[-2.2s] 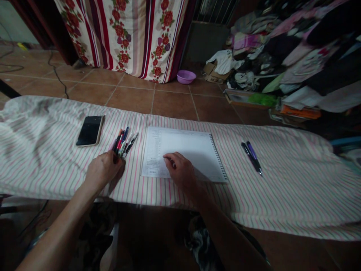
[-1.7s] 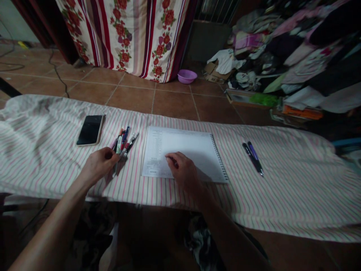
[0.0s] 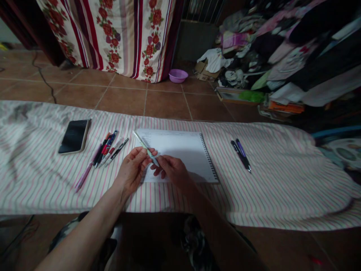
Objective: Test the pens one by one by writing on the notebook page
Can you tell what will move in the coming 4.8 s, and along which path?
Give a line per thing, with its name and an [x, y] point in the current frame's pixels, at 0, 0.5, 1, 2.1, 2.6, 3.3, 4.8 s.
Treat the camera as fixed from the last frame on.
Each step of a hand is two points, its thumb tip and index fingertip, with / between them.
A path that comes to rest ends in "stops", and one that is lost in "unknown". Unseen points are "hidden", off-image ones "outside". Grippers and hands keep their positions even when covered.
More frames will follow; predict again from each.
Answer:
pale green and blue pen: [147, 148] [145, 150] [153, 156] [156, 159] [156, 160] [160, 156] [163, 155]
left hand: [147, 150]/[147, 151] [153, 152]/[151, 148] [154, 156]/[156, 154] [155, 165]/[156, 155] [156, 166]/[156, 159] [153, 162]/[152, 156] [158, 163]/[155, 162]
right hand: [157, 156]/[153, 165] [159, 158]/[159, 162] [170, 152]/[169, 149] [166, 152]/[165, 154] [167, 153]/[165, 155] [178, 148]/[177, 148] [178, 146]/[178, 146]

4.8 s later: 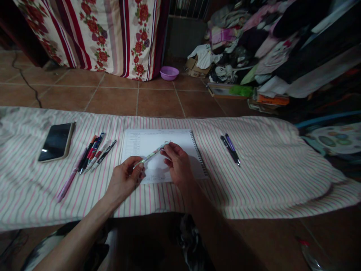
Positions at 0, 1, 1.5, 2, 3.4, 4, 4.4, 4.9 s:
pale green and blue pen: [151, 155] [153, 156] [155, 156] [159, 156] [159, 159] [155, 160] [147, 161] [146, 162]
left hand: [145, 164]/[144, 163] [147, 167]/[146, 164] [148, 168]/[148, 161] [150, 168]/[154, 159] [147, 168]/[153, 162] [153, 170]/[151, 163] [147, 168]/[148, 162] [146, 167]/[147, 165]
right hand: [165, 145]/[166, 144] [165, 145]/[163, 144] [168, 144]/[167, 142] [175, 142]/[174, 141] [174, 142]/[173, 142] [163, 147]/[161, 146] [162, 147]/[158, 148] [160, 150]/[157, 149]

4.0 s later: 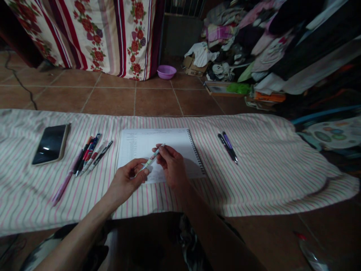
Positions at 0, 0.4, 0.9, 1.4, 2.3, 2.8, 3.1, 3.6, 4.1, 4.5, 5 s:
pale green and blue pen: [151, 160] [144, 161] [142, 162] [143, 163] [144, 162] [142, 162] [143, 162] [143, 159] [144, 155] [145, 149] [143, 147]
left hand: [149, 171]/[148, 163] [143, 168]/[145, 162] [142, 167]/[144, 165] [142, 166]/[143, 166] [143, 166]/[146, 167] [141, 166]/[142, 166] [141, 165]/[142, 167] [142, 163]/[141, 159] [145, 157]/[143, 158] [146, 153]/[145, 148] [144, 149]/[145, 145]
right hand: [159, 146]/[157, 146] [159, 146]/[154, 147] [156, 149]/[153, 149] [157, 149]/[153, 149] [158, 148]/[152, 148] [157, 150]/[156, 150] [158, 150]/[156, 148] [159, 149]/[160, 150] [162, 148]/[162, 146] [165, 144]/[167, 143] [163, 142]/[162, 145]

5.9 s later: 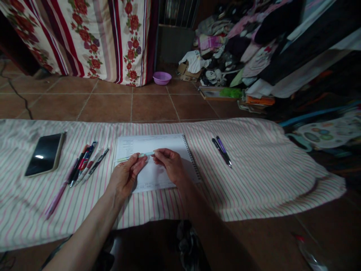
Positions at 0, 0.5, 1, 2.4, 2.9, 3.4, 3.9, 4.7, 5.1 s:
right hand: [154, 152]/[154, 152] [155, 151]/[155, 156] [155, 152]/[155, 153] [155, 152]/[155, 158] [154, 153]/[154, 153] [155, 153]/[154, 157] [155, 152]/[153, 154] [154, 153]/[152, 154] [154, 153]/[156, 159]

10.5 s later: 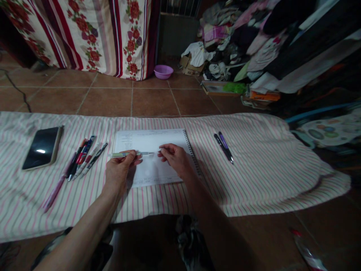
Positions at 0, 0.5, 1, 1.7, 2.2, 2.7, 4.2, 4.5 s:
left hand: [138, 152]/[135, 152] [134, 154]/[132, 154] [134, 153]/[133, 153] [131, 155]/[132, 155] [130, 156]/[131, 156] [131, 157]/[132, 156] [135, 157]/[132, 155] [134, 156]/[132, 156]
right hand: [161, 149]/[159, 148] [165, 148]/[164, 146] [153, 156]/[151, 151] [149, 156]/[146, 154] [151, 156]/[148, 155] [156, 156]/[152, 154] [152, 156]/[150, 156] [152, 156]/[150, 156]

